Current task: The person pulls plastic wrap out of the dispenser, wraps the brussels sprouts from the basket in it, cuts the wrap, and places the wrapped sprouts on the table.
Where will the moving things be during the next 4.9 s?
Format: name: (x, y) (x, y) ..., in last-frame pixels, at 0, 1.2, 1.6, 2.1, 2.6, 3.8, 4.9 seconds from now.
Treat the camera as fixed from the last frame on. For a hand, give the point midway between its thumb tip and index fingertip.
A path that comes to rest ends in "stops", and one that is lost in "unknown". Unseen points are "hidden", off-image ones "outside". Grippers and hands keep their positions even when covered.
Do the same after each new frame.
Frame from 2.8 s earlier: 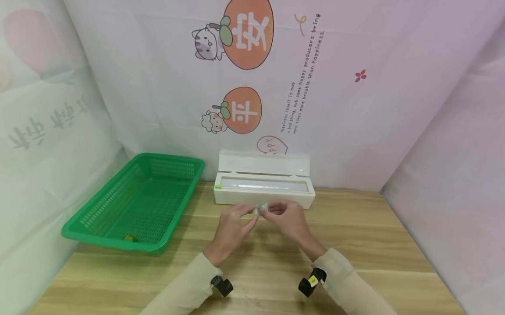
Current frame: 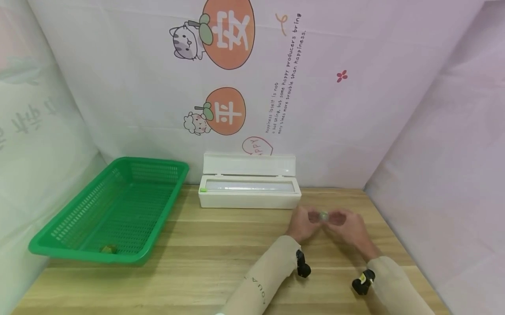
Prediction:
left hand: (328, 219) (296, 218) (257, 200) (221, 189) stops
right hand: (331, 220) (323, 209) (306, 200) (296, 191) (294, 193) (295, 191) (294, 184)

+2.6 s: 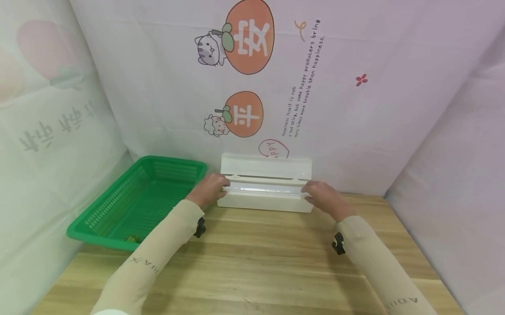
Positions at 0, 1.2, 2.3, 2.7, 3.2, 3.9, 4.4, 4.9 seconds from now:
clear plastic wrap sheet: hidden (266, 191) (267, 188) (267, 187) (267, 185) (269, 183) stops
left hand: (234, 190) (235, 190) (235, 190) (234, 187) (231, 183) (232, 178) stops
right hand: (309, 197) (310, 194) (310, 188) (310, 184) (312, 181) (316, 180) (319, 178) (323, 177)

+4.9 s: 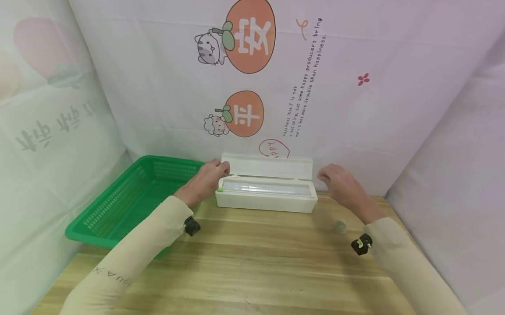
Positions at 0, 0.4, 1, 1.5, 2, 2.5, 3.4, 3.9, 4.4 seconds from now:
clear plastic wrap sheet: (271, 180) (272, 180) (273, 179) (274, 195) (271, 219) (267, 228) stops
left hand: (229, 178) (229, 177) (228, 179) (231, 210) (226, 245) (224, 252) (229, 253) (226, 254) (223, 245)
right hand: (324, 177) (329, 175) (337, 174) (342, 196) (337, 235) (327, 257) (314, 261) (320, 263) (316, 259)

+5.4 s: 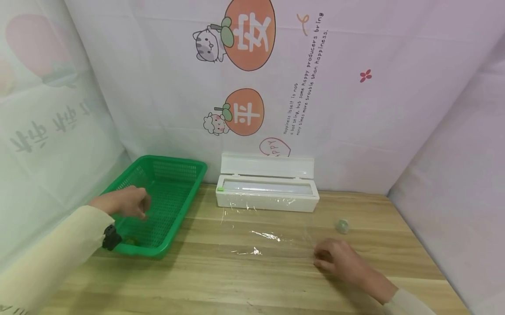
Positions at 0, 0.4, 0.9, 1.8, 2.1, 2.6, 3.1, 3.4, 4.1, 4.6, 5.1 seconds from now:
green brussels sprout: (130, 241) hidden hidden hidden hidden (149, 211) (160, 194) (177, 197) (232, 226) (257, 235) (265, 237)
left hand: (152, 216) (140, 233) (140, 233) (139, 237) (140, 233) (154, 212) (168, 199) (185, 202) (239, 230) (265, 239) (274, 241)

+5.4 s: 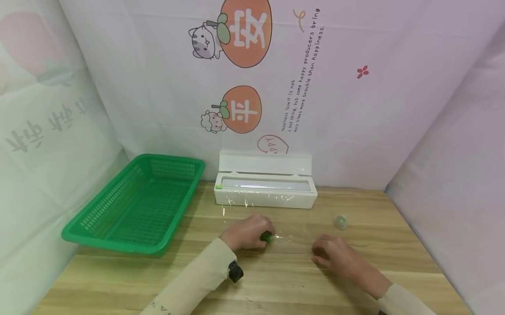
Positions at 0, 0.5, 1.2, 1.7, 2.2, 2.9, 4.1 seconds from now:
left hand: (275, 240) (270, 237) (236, 244) (224, 253) (225, 251) (225, 246) (249, 227)
right hand: (317, 254) (317, 254) (319, 252) (315, 257) (316, 258) (315, 249) (315, 232)

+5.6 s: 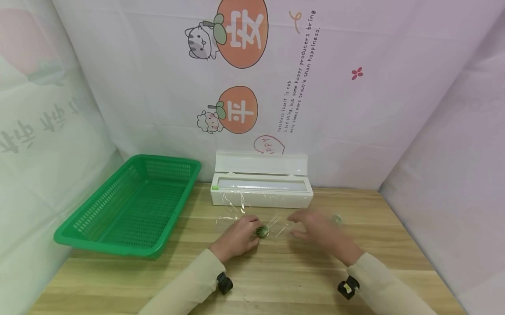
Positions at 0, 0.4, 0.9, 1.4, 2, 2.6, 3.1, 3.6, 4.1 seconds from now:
green brussels sprout: (263, 232) (262, 230) (262, 228) (263, 226) (264, 222) (261, 217) (264, 216) stops
clear plastic wrap sheet: (266, 220) (263, 218) (263, 217) (263, 214) (264, 212) (262, 208) stops
left hand: (266, 233) (266, 232) (267, 229) (267, 227) (267, 225) (267, 219) (269, 217) stops
right hand: (294, 226) (272, 231) (269, 231) (268, 229) (270, 225) (268, 221) (268, 217) stops

